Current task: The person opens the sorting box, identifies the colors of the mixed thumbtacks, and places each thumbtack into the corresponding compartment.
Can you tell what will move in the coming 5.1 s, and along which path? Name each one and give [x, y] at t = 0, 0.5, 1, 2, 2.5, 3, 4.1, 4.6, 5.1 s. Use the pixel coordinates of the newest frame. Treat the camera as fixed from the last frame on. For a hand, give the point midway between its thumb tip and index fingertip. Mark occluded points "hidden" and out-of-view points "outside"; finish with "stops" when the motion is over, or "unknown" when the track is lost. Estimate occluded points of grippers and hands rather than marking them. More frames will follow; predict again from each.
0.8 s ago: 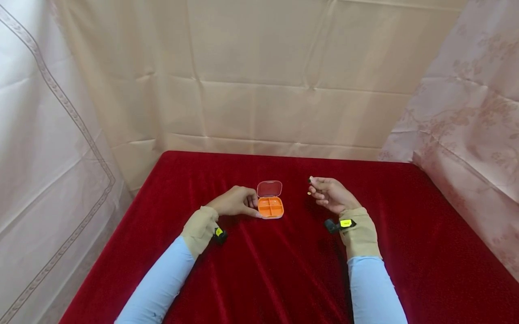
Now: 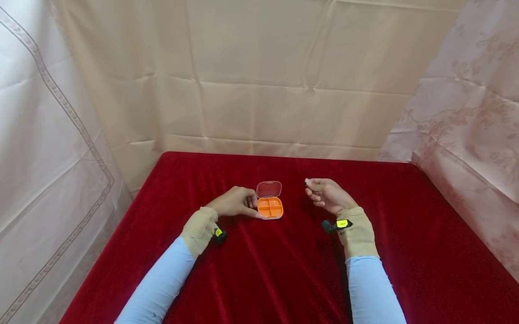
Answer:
dark thumbtack: [306, 184] [305, 184] [302, 186] [297, 187] [297, 188] [295, 189] [293, 191] stops
right hand: [307, 184] [306, 185] [302, 186] [298, 189] [297, 190] [295, 190] [294, 192] stops

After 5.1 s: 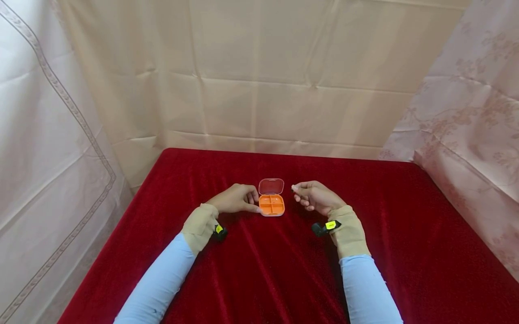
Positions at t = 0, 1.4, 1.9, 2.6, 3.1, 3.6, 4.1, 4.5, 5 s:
dark thumbtack: [293, 190] [291, 191] [289, 191] [289, 192] [287, 192] [286, 193] [285, 195] [284, 195] [281, 198]
right hand: [294, 191] [291, 192] [290, 192] [289, 193] [288, 193] [287, 193] [285, 195] stops

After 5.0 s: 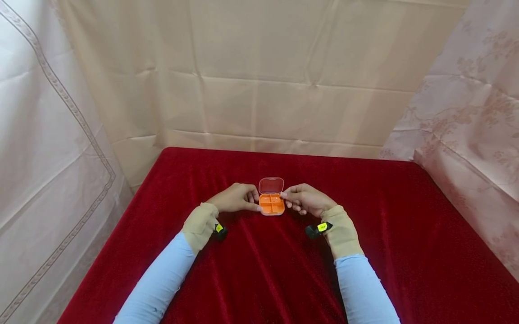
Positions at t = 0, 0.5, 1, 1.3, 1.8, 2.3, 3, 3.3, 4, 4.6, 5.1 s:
dark thumbtack: [281, 197] [279, 199] [276, 201] [274, 203] [272, 204] [269, 206] [265, 208] stops
right hand: [283, 197] [280, 199] [279, 201] [277, 202] [276, 203] [270, 205] [296, 187] [306, 190] [311, 191] [308, 193] [307, 190]

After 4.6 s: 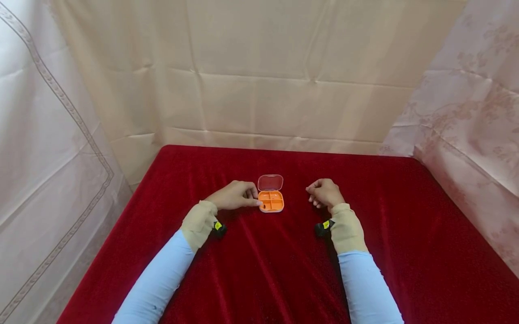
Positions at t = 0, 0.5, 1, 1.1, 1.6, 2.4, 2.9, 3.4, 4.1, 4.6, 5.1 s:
yellow thumbtack: hidden [306, 188] [306, 183] [306, 183] [309, 180] [308, 178] [302, 180] [298, 184] [296, 185] stops
right hand: [308, 190] [306, 188] [307, 183] [307, 184] [311, 181] [309, 180] [304, 181] [299, 184] [298, 185] stops

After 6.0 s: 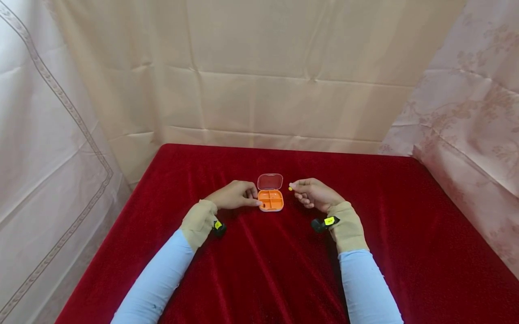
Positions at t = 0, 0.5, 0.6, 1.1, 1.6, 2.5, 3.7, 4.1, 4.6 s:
yellow thumbtack: [290, 189] [288, 190] [288, 190] [287, 191] [286, 192] [284, 195] [281, 197] [280, 200] [278, 201]
right hand: [291, 189] [290, 190] [290, 190] [288, 191] [287, 191] [286, 194] [283, 198] [282, 200] [280, 201]

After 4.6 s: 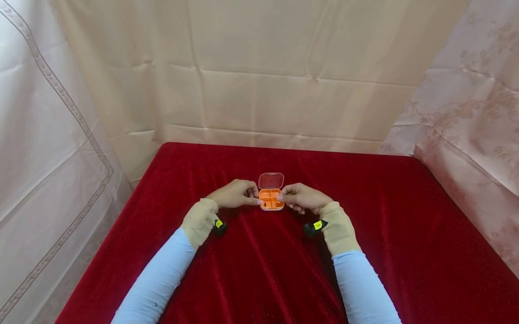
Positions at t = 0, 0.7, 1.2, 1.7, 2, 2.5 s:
right hand: [281, 200] [280, 202] [285, 186] [281, 180] [281, 188] [279, 202]

